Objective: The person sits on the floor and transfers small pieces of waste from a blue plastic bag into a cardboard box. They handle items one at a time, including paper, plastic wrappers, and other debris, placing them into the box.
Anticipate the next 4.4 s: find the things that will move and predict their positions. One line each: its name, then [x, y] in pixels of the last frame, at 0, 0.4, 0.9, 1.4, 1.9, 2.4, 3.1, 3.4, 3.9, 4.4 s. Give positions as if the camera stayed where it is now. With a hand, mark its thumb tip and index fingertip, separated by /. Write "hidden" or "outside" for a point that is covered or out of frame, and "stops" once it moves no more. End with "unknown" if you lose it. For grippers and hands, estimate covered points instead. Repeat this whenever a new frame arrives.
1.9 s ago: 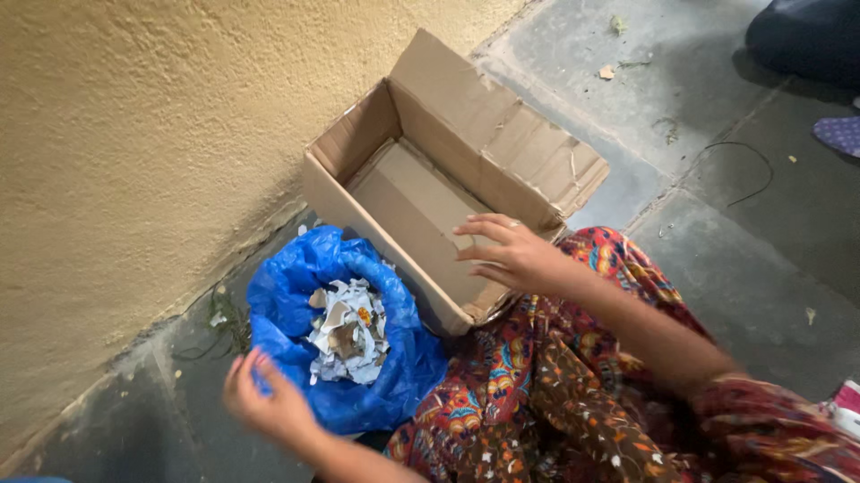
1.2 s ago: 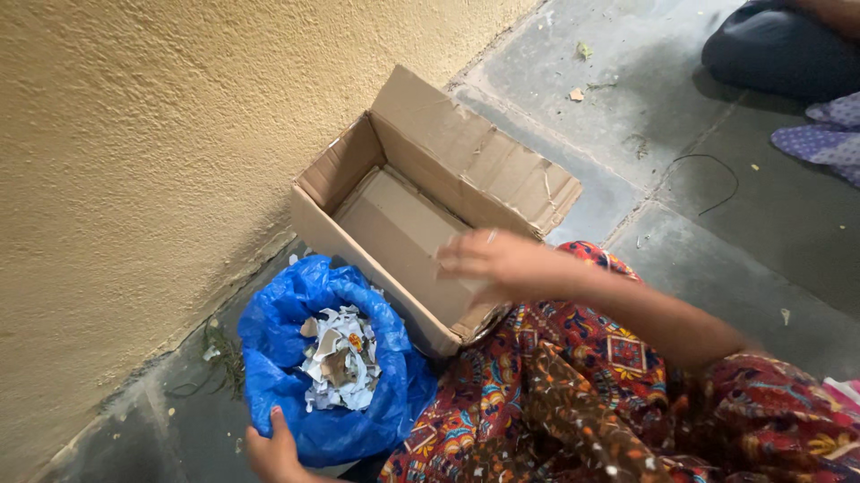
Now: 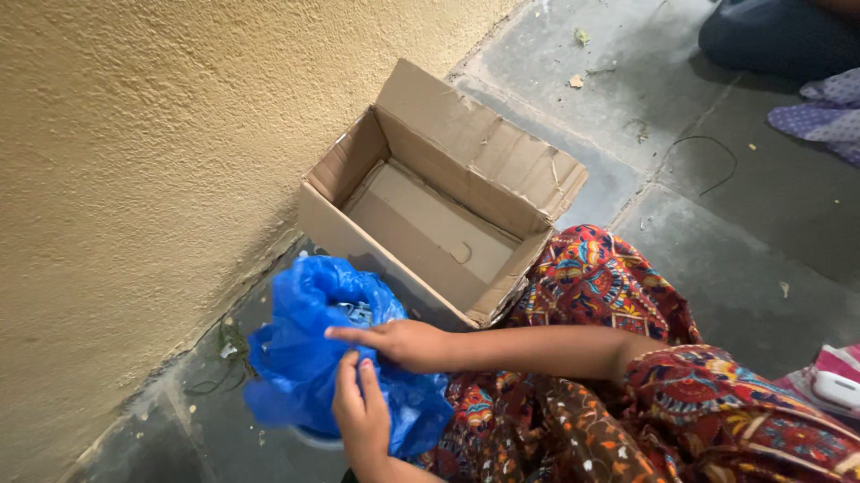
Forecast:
blue plastic bag: [343, 360] [336, 355] [332, 313] [422, 228] [442, 225] [441, 228] [431, 232] [432, 224] [370, 256] [322, 365]
grey bucket: [320, 432] [311, 433] [326, 413] [339, 395] [339, 395] [339, 395] [339, 395] [339, 395] [339, 395] hidden
left hand: [357, 367]/[352, 357] [278, 404]/[293, 397] [348, 334]/[361, 313] [334, 297]/[355, 276] [320, 260]/[332, 237] [285, 282]/[315, 230] [287, 326]/[294, 257] [271, 349]/[269, 280] [248, 368]/[265, 326] outside/[276, 467]
right hand: [381, 358]/[346, 339] [354, 312]/[343, 304] [356, 233]/[344, 210] [449, 209]/[436, 196] [481, 200]/[466, 185] [509, 199]/[494, 180] [515, 191]/[498, 170] [471, 168]/[445, 126] [246, 320]/[179, 228] outside/[181, 437]

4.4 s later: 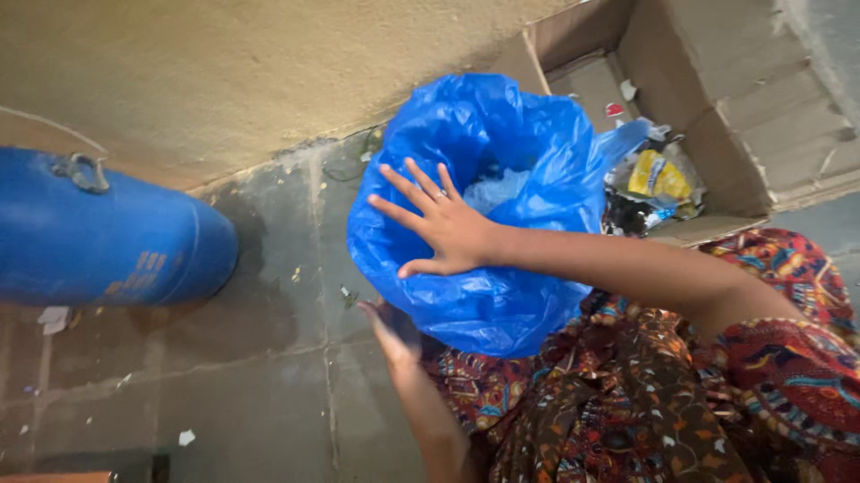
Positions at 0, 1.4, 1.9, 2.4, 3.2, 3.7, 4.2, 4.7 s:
blue plastic bag: [484, 215] [483, 217] [481, 212] [473, 206] [460, 211] [471, 209] [464, 222] [469, 227]
crumpled clear plastic bag: [497, 190] [483, 218] [474, 239] [610, 84] [650, 158] [650, 158] [650, 158] [677, 143]
left hand: [357, 302]/[392, 270] [382, 266]/[351, 258] [464, 300]/[393, 247] [436, 295]/[377, 273] [386, 254]/[361, 252] [443, 248]/[463, 232] [434, 262]/[397, 273] [481, 279]/[429, 256]
right hand: [399, 278]/[369, 196] [478, 235]/[469, 224] [486, 234]/[473, 234] [622, 72]/[619, 35] [508, 174]/[526, 173] [495, 177]/[515, 146] [553, 163]/[563, 144] [702, 160]/[707, 143]

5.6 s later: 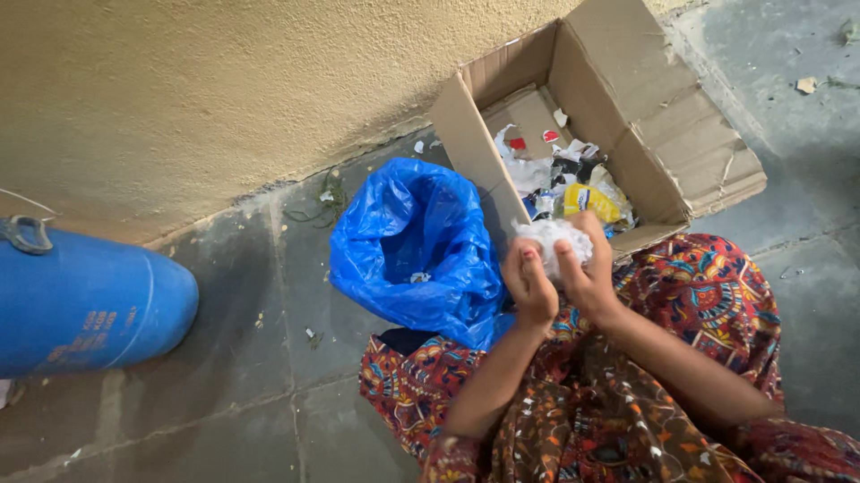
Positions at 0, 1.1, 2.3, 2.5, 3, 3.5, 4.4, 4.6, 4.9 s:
crumpled clear plastic bag: [551, 244] [410, 228] [431, 256] stops
yellow printed wrapper: [591, 204] [571, 206] [586, 221] hidden hidden hidden hidden hidden hidden
left hand: [532, 247]/[541, 258] [418, 220]/[402, 225] [430, 274]/[420, 255] [434, 259]/[424, 249] [452, 265]/[441, 259] [445, 240]/[430, 211] [419, 233]/[406, 217] [464, 257]/[455, 262] [449, 249]/[442, 257]
right hand: [560, 243]/[563, 235] [554, 192]/[573, 163] [513, 198]/[503, 190] [569, 186]/[590, 155] [577, 214]/[590, 193] [555, 190]/[546, 182] [447, 246]/[439, 234] [511, 194]/[514, 181] [549, 225]/[545, 194]

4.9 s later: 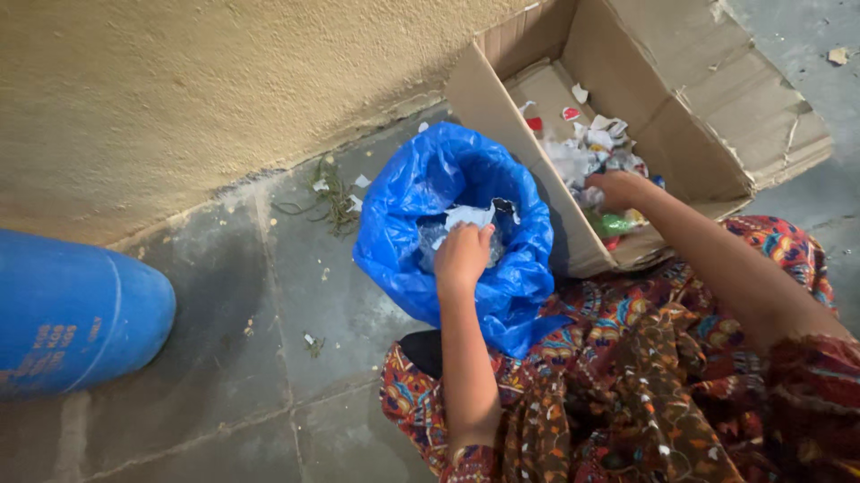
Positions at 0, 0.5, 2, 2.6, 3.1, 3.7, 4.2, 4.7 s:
black plastic wrapper: [619, 200] [619, 200] [619, 200] [619, 200] [619, 200] [627, 138] [631, 110] [637, 134]
left hand: [489, 227]/[477, 237] [494, 226]/[480, 207] [493, 235]/[468, 210] [498, 224]/[490, 201] [463, 205]/[466, 183] [466, 198]/[458, 183] [479, 201]/[466, 181] [541, 203]/[539, 177]
right hand: [584, 204]/[579, 171] [648, 130]/[642, 113] [626, 185]/[606, 169] [609, 173]/[613, 152] [524, 239]/[500, 205] [579, 140]/[572, 126] [628, 132]/[636, 109] [641, 149]/[651, 125]

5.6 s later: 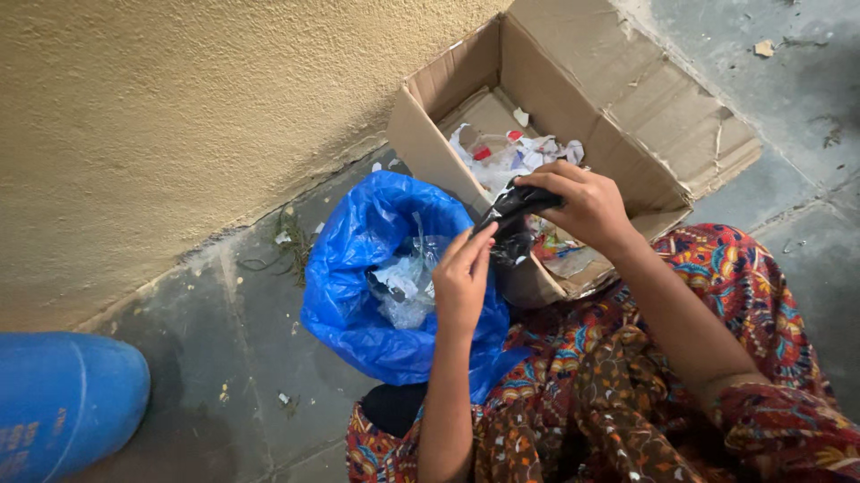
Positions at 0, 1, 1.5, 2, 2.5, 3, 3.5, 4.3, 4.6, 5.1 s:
black plastic wrapper: [515, 217] [419, 264] stops
red and silver wrapper: [544, 247] [544, 247] [529, 228] [562, 188] [525, 249] [412, 309] [391, 311] stops
small clear plastic packet: [575, 262] [575, 262] hidden hidden hidden hidden [450, 254] [394, 297] [377, 291] [391, 297]
left hand: [489, 246]/[493, 224] [387, 257]/[382, 248] [382, 254]/[360, 237] [448, 313]/[436, 297] [490, 327]/[483, 309] [541, 328]/[531, 301] [540, 324]/[531, 323] [604, 355]/[583, 339] [559, 341]/[558, 325] [587, 313]/[582, 303]
right hand: [531, 209]/[520, 183] [524, 185]/[515, 166] [536, 218]/[524, 216] [584, 174]/[579, 163] [543, 212]/[535, 198] [412, 259]/[399, 233] [426, 228]/[424, 207] [369, 279]/[359, 266] [346, 274]/[330, 257] [373, 265]/[382, 234]

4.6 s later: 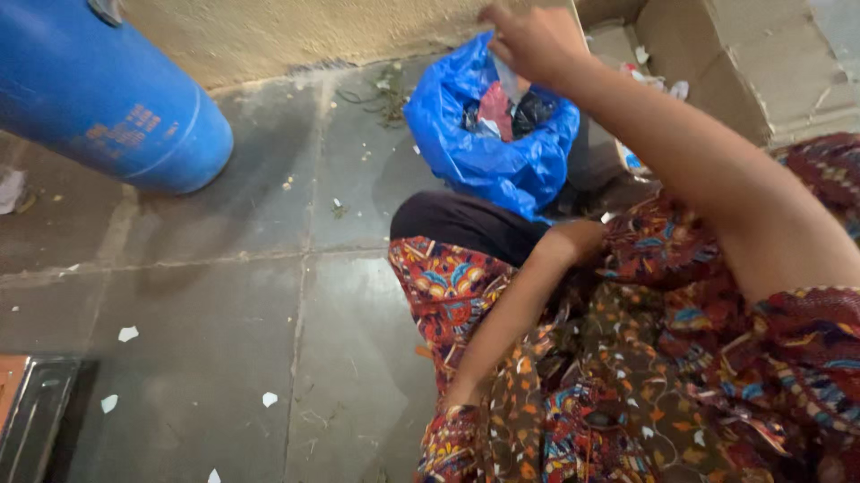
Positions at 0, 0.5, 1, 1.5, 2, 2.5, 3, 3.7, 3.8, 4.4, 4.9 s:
small clear plastic packet: [508, 74] [497, 114] [502, 83] [497, 133] [501, 112] [521, 113] stops
orange and clear wrapper: hidden [619, 95] [619, 95] [619, 95] [619, 95] [619, 95] [619, 95] [628, 92] [653, 69] [658, 51] [646, 50]
left hand: [603, 249]/[607, 240] [639, 242]/[636, 237] [632, 249]/[632, 246] [640, 241]/[631, 220] [643, 243]/[647, 224] [623, 254]/[624, 240] [612, 256]/[613, 248] [622, 255]/[624, 252] [621, 257]/[628, 252] [624, 261]/[638, 255] [635, 257]/[654, 249]
right hand: [491, 44]/[488, 19] [503, 68]/[520, 52] [513, 78]/[526, 57] [497, 159]/[486, 146] [497, 135]/[479, 114] [560, 68]/[546, 48] [645, 152]/[637, 94] [632, 108]/[621, 82] [655, 87]/[651, 53] [698, 21]/[696, 0] [675, 25]/outside

